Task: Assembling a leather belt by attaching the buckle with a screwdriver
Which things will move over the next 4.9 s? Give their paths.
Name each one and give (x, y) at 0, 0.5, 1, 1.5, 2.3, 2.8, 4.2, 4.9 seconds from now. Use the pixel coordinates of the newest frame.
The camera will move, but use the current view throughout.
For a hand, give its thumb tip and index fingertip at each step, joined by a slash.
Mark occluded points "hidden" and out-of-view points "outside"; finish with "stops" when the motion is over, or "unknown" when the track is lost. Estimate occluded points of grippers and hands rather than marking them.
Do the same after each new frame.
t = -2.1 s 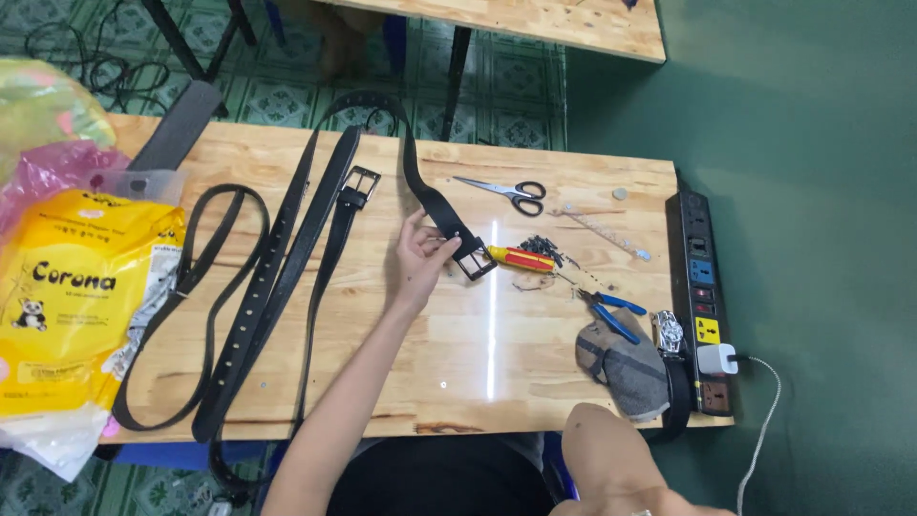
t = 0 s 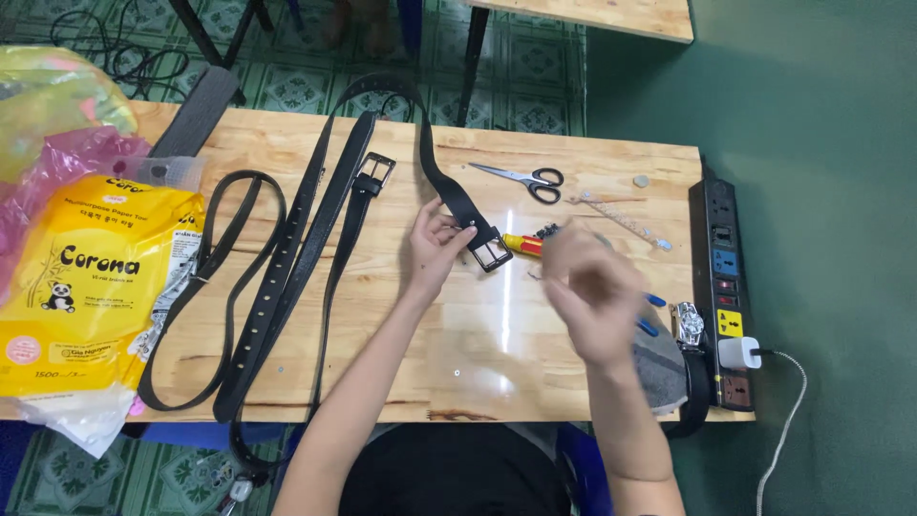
left hand: (473, 231)/(443, 196) (474, 228)/(458, 208) (503, 274)/(491, 219) (498, 267)/(487, 218) (501, 266)/(490, 218) (498, 266)/(488, 222) (489, 241)/(487, 229) (488, 239)/(490, 234)
right hand: (536, 295)/(548, 289) (482, 280)/(493, 231) (493, 266)/(516, 221) (490, 270)/(509, 220) (492, 270)/(513, 222) (493, 270)/(512, 224) (524, 243)/(523, 231) (529, 239)/(521, 233)

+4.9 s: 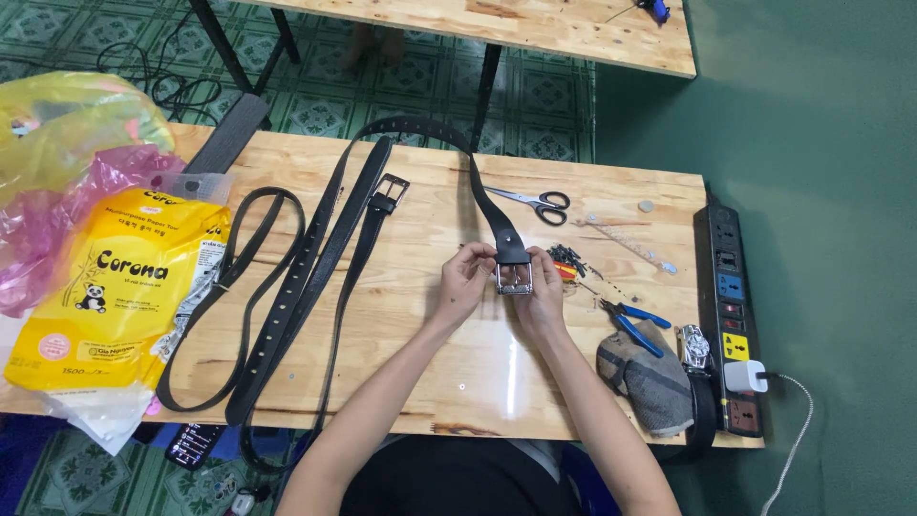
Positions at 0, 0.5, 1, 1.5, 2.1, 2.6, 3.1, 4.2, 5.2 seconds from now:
black belt with dark buckle: (354, 271) (354, 271) (354, 271) (354, 271) (354, 271) (354, 271) (354, 271) (354, 271) (344, 306)
yellow and red screwdriver: (562, 271) (562, 271) (562, 271) (562, 271) (562, 271) (562, 271) (562, 271) (519, 262) (537, 237)
left hand: (495, 255)/(496, 251) (495, 253)/(494, 248) (493, 258)/(484, 245) (489, 253)/(480, 244) (491, 254)/(481, 247) (487, 249)/(477, 248) (496, 258)/(464, 216) (456, 252)/(453, 232) (420, 226)/(415, 214)
right hand: (534, 257)/(527, 251) (532, 254)/(528, 249) (509, 264)/(507, 251) (510, 260)/(503, 280) (516, 258)/(515, 280) (514, 262)/(514, 284) (499, 270)/(488, 292) (532, 274)/(530, 258) (537, 253)/(550, 232)

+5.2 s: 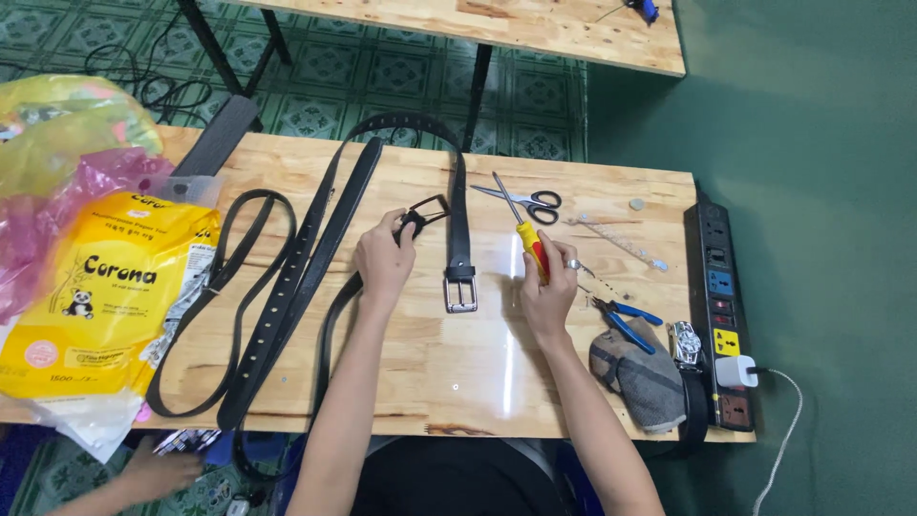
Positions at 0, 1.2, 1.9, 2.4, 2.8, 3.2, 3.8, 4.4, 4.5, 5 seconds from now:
black belt with dark buckle: (337, 308) (394, 301) (355, 334) (434, 238) (410, 301) (412, 332) (407, 334) (390, 267) stops
yellow and red screwdriver: (527, 235) (518, 239) (525, 235) (535, 232) (541, 230) (534, 230) (512, 248) stops
left hand: (411, 227)/(406, 214) (434, 232)/(430, 208) (448, 237)/(445, 210) (452, 242)/(448, 225) (454, 235)/(441, 215) (469, 244)/(465, 224) (457, 247)/(450, 222) (383, 185)/(379, 167) (372, 186)/(366, 169) (372, 184)/(367, 166)
right hand: (529, 252)/(541, 230) (522, 254)/(544, 248) (527, 251)/(549, 248) (536, 250)/(560, 249) (540, 249)/(565, 249) (534, 250)/(559, 250) (513, 266)/(529, 276) (387, 354)/(393, 343) (360, 379)/(365, 369) (356, 361)/(367, 346)

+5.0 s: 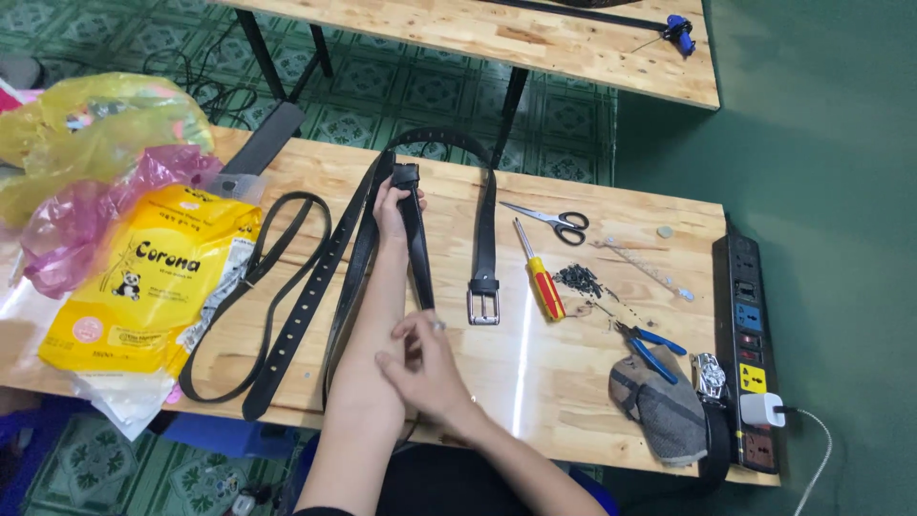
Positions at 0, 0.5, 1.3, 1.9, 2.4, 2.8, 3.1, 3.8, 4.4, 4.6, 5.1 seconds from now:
black belt with dark buckle: (420, 269) (422, 272) (425, 278) (423, 276) (424, 276) (426, 281) (428, 297) (418, 319) (431, 328) stops
left hand: (406, 194)/(402, 177) (409, 193)/(404, 179) (414, 194)/(408, 176) (416, 195)/(410, 175) (416, 195)/(409, 176) (422, 195)/(418, 181) (428, 203)/(427, 198) (448, 212)/(451, 227) (468, 224)/(466, 237) stops
right hand: (382, 359)/(394, 346) (376, 378)/(392, 353) (373, 426)/(386, 427) (378, 415)/(396, 381) (379, 414)/(400, 384) (417, 397)/(429, 412) (535, 285)/(555, 281) (554, 286)/(560, 270) (537, 287)/(540, 274) stops

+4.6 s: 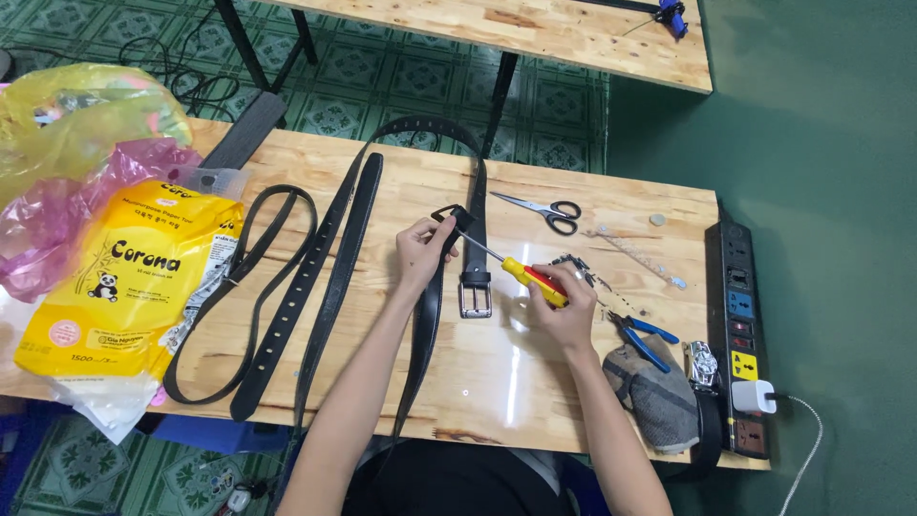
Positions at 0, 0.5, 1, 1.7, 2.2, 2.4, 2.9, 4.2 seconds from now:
right hand: (530, 282)/(532, 269) (529, 282)/(533, 267) (537, 278)/(534, 269) (530, 280)/(570, 242) (559, 262)/(553, 249) (544, 275)/(570, 243) (562, 261)/(553, 259) (558, 263)/(555, 250)

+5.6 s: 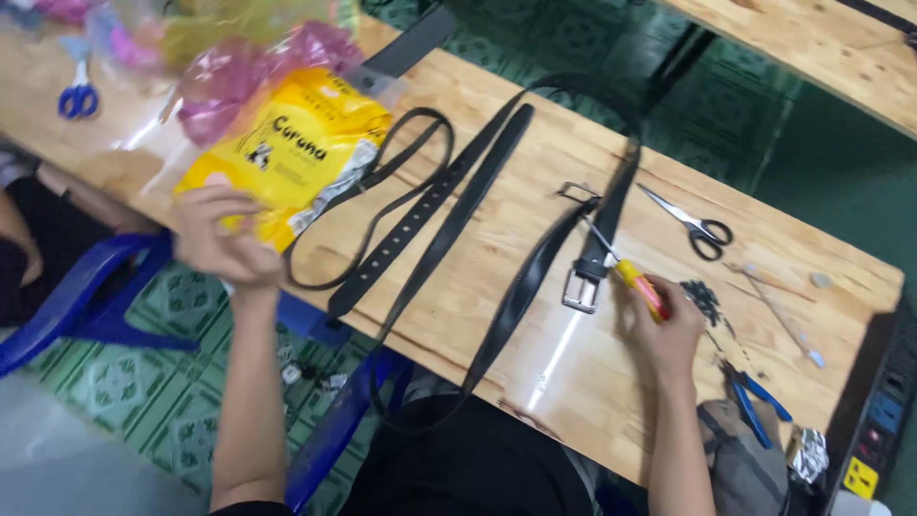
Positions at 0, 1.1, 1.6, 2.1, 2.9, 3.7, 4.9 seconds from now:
left hand: (254, 213)/(265, 220) (274, 312)/(249, 294) (275, 310)/(237, 289) (201, 319)/(176, 315) (533, 232)/(534, 203) (585, 233)/(580, 220) (247, 360)/(237, 345)

